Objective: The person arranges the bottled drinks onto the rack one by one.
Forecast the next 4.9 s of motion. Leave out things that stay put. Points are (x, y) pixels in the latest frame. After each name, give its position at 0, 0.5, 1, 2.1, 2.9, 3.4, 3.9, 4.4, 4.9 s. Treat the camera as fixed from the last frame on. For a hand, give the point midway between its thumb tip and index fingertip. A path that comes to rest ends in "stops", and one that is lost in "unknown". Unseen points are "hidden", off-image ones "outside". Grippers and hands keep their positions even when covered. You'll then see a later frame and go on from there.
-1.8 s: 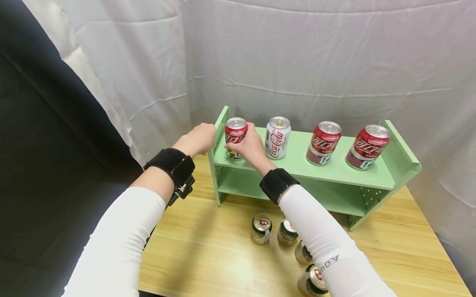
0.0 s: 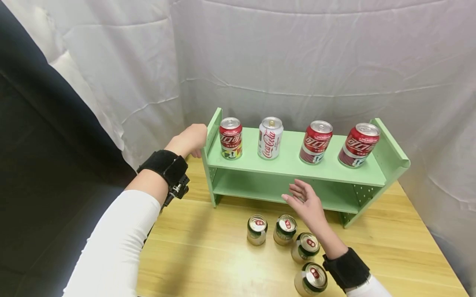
green and gold can: (311, 280) (311, 280) (311, 280) (311, 280) (313, 279) (311, 279) (314, 275) (322, 267) (341, 239)
right hand: (290, 186) (286, 207) (287, 230) (311, 268) (310, 276) (308, 277) (311, 272) (318, 266) (337, 240)

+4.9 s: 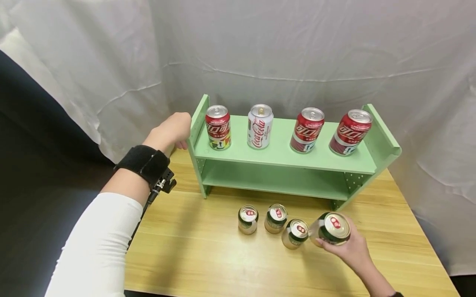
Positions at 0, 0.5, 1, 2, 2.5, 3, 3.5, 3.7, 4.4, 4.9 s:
green and gold can: (330, 229) (335, 204) (338, 192) (334, 186) (333, 181) stops
right hand: (327, 229) (334, 204) (338, 191) (336, 181) (333, 175) (331, 172) (339, 185) (331, 198) (298, 230) (297, 233)

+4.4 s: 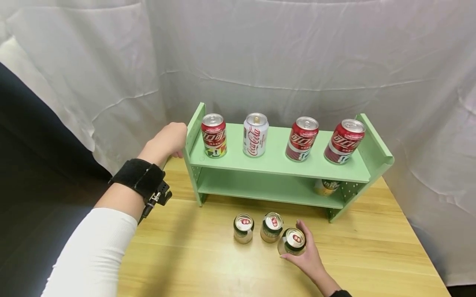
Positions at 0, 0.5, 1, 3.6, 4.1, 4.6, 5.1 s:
green and gold can: (292, 243) (292, 243) (292, 242) (307, 209) (305, 197) (303, 194) (300, 190)
right hand: (293, 237) (292, 240) (291, 241) (305, 207) (303, 196) (301, 193) (299, 190)

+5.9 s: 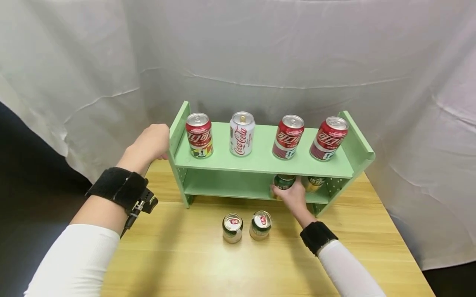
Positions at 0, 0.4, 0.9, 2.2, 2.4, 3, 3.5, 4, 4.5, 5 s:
right hand: (283, 178) (276, 173) (276, 168) (278, 199) (275, 204) (264, 215) (261, 217) (259, 220) stops

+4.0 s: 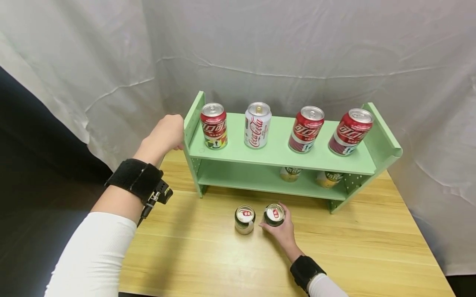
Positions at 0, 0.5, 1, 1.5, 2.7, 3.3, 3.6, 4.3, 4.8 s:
green and gold can: (273, 216) (273, 216) (273, 217) (277, 217) (273, 198) (263, 187) (261, 184) (255, 176) (252, 172)
right hand: (272, 214) (271, 215) (273, 216) (276, 216) (271, 196) (262, 186) (258, 183) (253, 174) (249, 172)

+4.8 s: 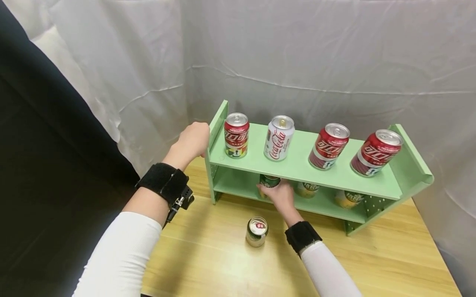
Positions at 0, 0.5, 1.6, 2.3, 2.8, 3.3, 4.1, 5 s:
right hand: (266, 183) (268, 169) (274, 180) (267, 203) (259, 223) (259, 227) stops

